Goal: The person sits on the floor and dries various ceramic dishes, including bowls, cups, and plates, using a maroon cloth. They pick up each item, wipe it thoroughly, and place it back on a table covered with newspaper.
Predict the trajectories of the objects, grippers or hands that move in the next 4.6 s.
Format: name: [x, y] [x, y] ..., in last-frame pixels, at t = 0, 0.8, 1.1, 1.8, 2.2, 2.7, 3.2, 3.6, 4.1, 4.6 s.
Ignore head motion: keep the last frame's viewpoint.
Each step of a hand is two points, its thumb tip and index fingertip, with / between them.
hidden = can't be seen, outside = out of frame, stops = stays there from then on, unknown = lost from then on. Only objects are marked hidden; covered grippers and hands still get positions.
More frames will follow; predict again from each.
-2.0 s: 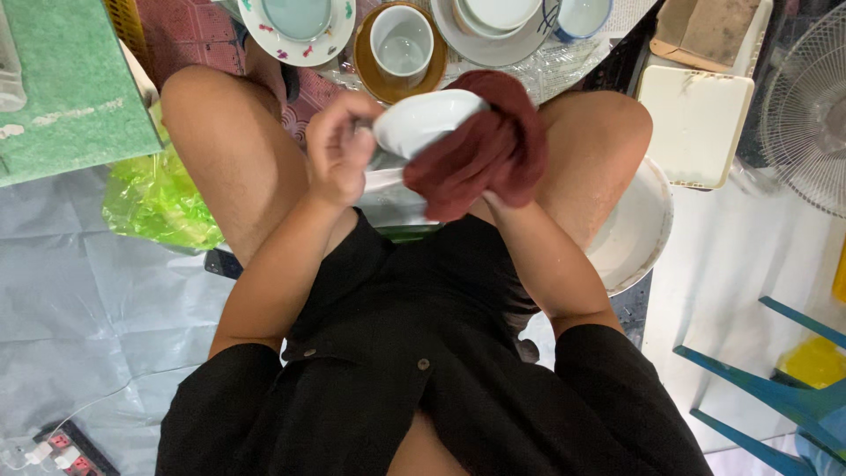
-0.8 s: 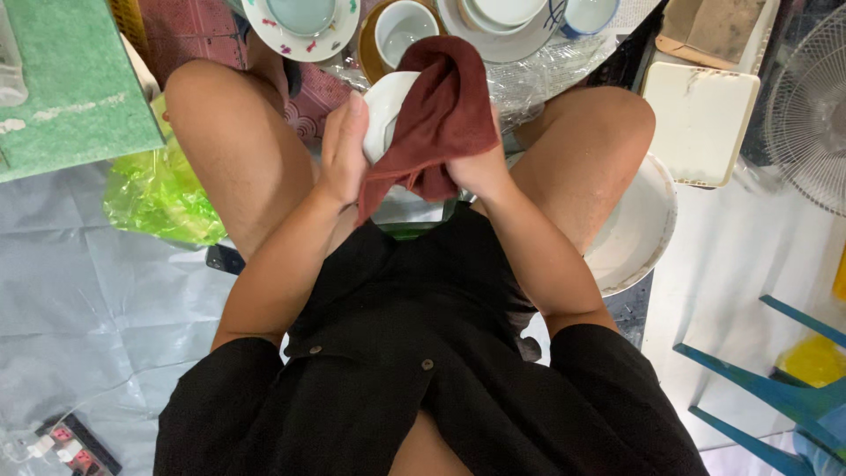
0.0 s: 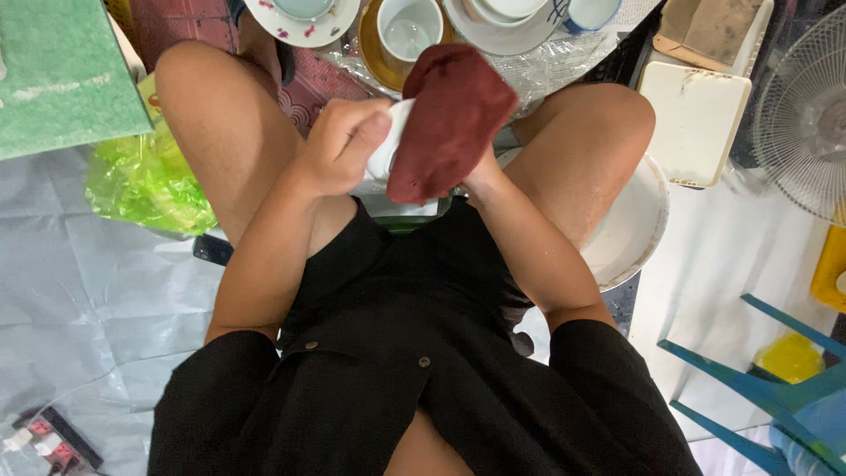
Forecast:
maroon cloth: [449, 119] [467, 120] [444, 126] [447, 129] [440, 136] [430, 142] [459, 124] [452, 117] [461, 131] [456, 148]
white saucer with red and blue motif: [391, 138] [393, 95] [394, 71] [399, 90] [405, 104] [400, 94] [415, 91] [406, 90] [427, 95] [359, 112]
left hand: [392, 115]/[381, 137] [324, 79]/[374, 99] [332, 61]/[368, 43] [379, 80]/[395, 67] [401, 89]/[392, 72] [383, 74]/[375, 71] [398, 97]/[390, 115] [385, 92]/[365, 101] [413, 163]/[395, 94] [315, 145]/[385, 49]
right hand: [416, 97]/[424, 65] [406, 112]/[419, 73] [394, 120]/[407, 82] [415, 126]/[438, 49] [408, 138]/[429, 79] [424, 108]/[431, 71] [442, 91]/[442, 66] [434, 93]/[430, 70] [405, 112]/[408, 84] [422, 120]/[428, 78]

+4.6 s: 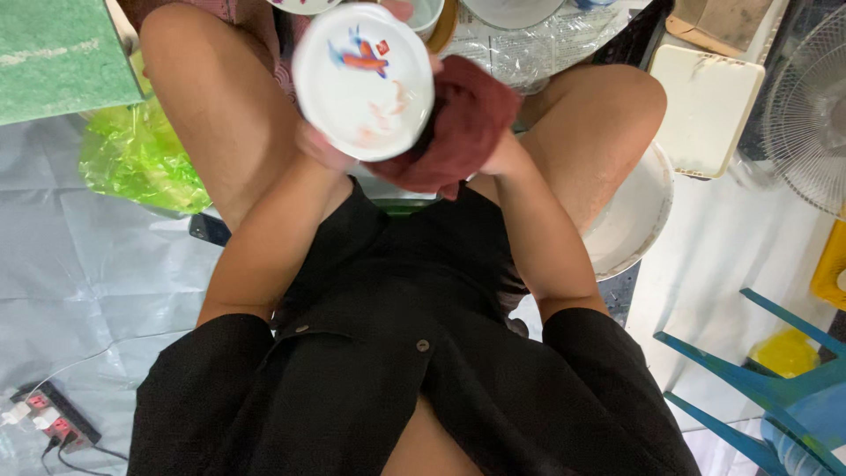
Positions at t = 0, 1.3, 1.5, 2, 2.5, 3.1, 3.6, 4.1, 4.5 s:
maroon cloth: [463, 128] [385, 104] [372, 78] [505, 137] [472, 103] [553, 58] [571, 62] [566, 67] [589, 81]
white saucer with red and blue motif: [364, 82] [335, 70] [331, 68] [435, 17] outside outside outside outside outside
left hand: [315, 114]/[394, 16] [357, 85]/[415, 51] [377, 82]/[408, 59] outside/[386, 9] outside outside outside unknown
right hand: [429, 96]/[438, 50] [378, 136]/[374, 79] [391, 153]/[385, 134] [528, 161]/[547, 134] [495, 136]/[505, 100] [504, 61]/[509, 19] [491, 54]/[493, 7] [517, 101]/[527, 55] [537, 99]/[558, 54]

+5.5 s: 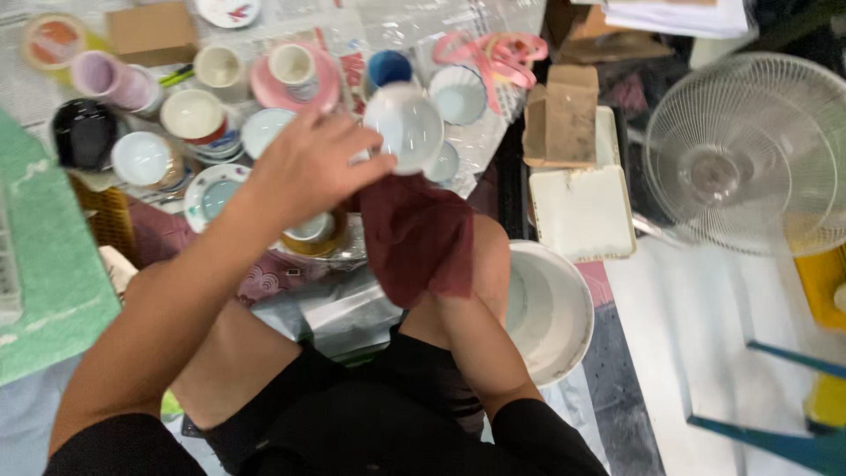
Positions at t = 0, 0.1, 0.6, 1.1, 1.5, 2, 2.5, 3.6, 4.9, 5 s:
maroon cloth: [418, 238] [403, 244] [365, 249] [521, 375] [596, 411] [538, 276] [296, 293] [329, 286] [360, 270] [359, 282]
tan cup with white interior: [402, 128] [378, 162] [311, 261] [530, 274] [559, 293] [398, 283] hidden [322, 276] [318, 284] [316, 286]
left hand: [363, 168]/[385, 157] [341, 201]/[365, 187] [320, 287]/[304, 233] [519, 303]/[538, 250] [550, 297]/[565, 295] [382, 314]/[406, 247] [283, 301]/[312, 250] [291, 253]/[341, 241] [316, 293]/[337, 251] [324, 303]/[334, 252]
right hand: [390, 241]/[392, 207] [376, 246]/[375, 211] [330, 258]/[319, 225] [515, 379]/[514, 357] [588, 386]/[593, 372] [452, 285]/[456, 271] [330, 316]/[319, 301] [322, 308]/[304, 289] [353, 298]/[337, 287] [350, 290]/[330, 282]

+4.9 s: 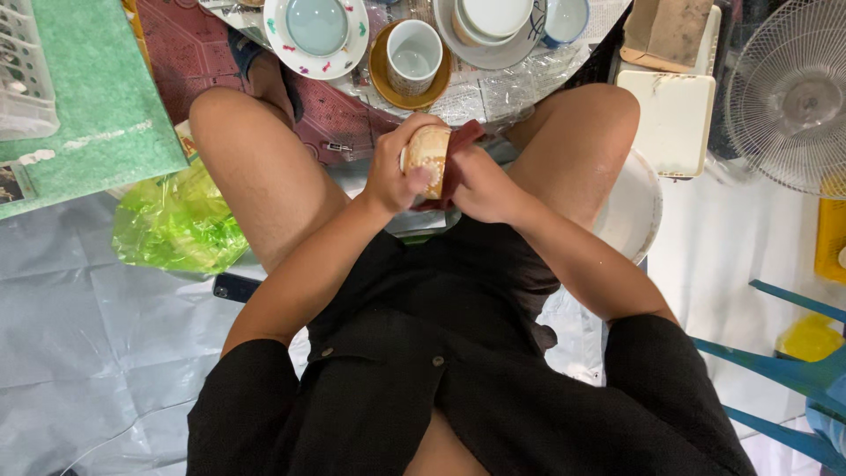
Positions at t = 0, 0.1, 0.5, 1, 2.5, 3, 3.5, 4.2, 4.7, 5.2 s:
maroon cloth: [457, 156] [453, 169] [456, 176] [530, 157] [496, 201] [461, 239] [501, 239] [502, 179] [488, 187] [484, 192]
tan cup with white interior: [427, 160] [429, 161] [401, 158] [378, 138] [477, 194] [454, 189] [490, 219] [492, 156] [476, 127] [475, 154]
left hand: [429, 169]/[441, 129] [439, 181]/[441, 129] [371, 181]/[423, 115] [367, 185]/[388, 79] [465, 205]/[466, 150] [439, 184]/[470, 167] [482, 259]/[473, 178] [495, 190]/[469, 109] [467, 150]/[464, 107] [471, 190]/[499, 121]
right hand: [444, 187]/[429, 171] [442, 177]/[420, 165] [489, 160]/[465, 138] [611, 141]/[579, 107] [468, 198]/[509, 172] [450, 235]/[443, 222] [482, 209]/[480, 166] [479, 139]/[467, 102] [470, 137]/[480, 106] [503, 144]/[464, 126]

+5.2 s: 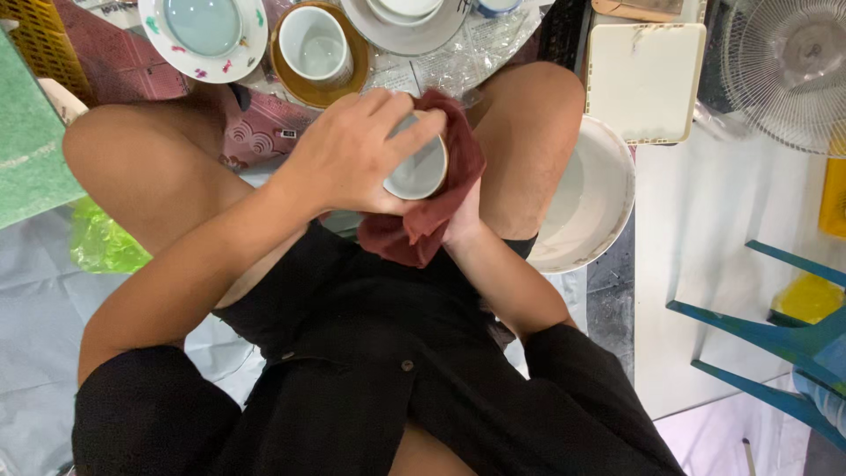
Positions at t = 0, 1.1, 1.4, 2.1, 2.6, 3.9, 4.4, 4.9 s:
maroon cloth: [443, 192] [437, 264] [449, 230] [439, 213] [540, 191] [547, 182] [519, 196] [525, 223]
tan cup with white interior: [414, 159] [409, 198] [401, 230] [379, 179] [425, 104] [420, 73] stops
left hand: [417, 197]/[437, 120] [429, 218]/[414, 140] [419, 259]/[424, 175] [398, 212]/[384, 137] [432, 137]/[411, 61] [493, 89]/[529, 56] outside outside
right hand: [460, 136]/[417, 116] [394, 239]/[427, 154] [409, 196]/[396, 147] [452, 202]/[425, 180] [537, 173]/[531, 132] [554, 163]/[540, 119] [529, 179]/[502, 148] [552, 202]/[524, 171]

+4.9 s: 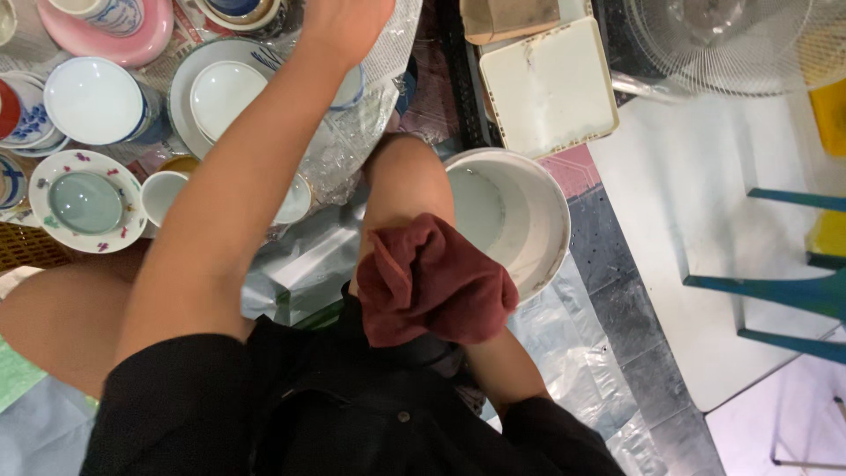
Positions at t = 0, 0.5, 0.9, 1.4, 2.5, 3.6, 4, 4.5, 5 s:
maroon cloth: [431, 284] [624, 358] [642, 338] [539, 377] [236, 283] [257, 228] [201, 340] [314, 228] [284, 221]
cream fluted bowl with blue rim: hidden [557, 188] [546, 206] [496, 311] [238, 301] [245, 279] [255, 259] [244, 305] [247, 259]
left hand: [371, 19]/[369, 17] [531, 207]/[532, 196] [537, 205]/[539, 199] [453, 295]/[471, 252] [186, 281]/[258, 245] [190, 277]/[226, 239] [210, 285]/[244, 263] [223, 325]/[230, 264] [189, 268]/[233, 225]
right hand: [447, 259]/[420, 234] [664, 350]/[633, 315] [708, 368]/[673, 309] [501, 402]/[496, 294] [263, 327]/[238, 317] [277, 222]/[273, 194] [241, 332]/[216, 325] [285, 270]/[281, 249] [334, 254]/[308, 189]

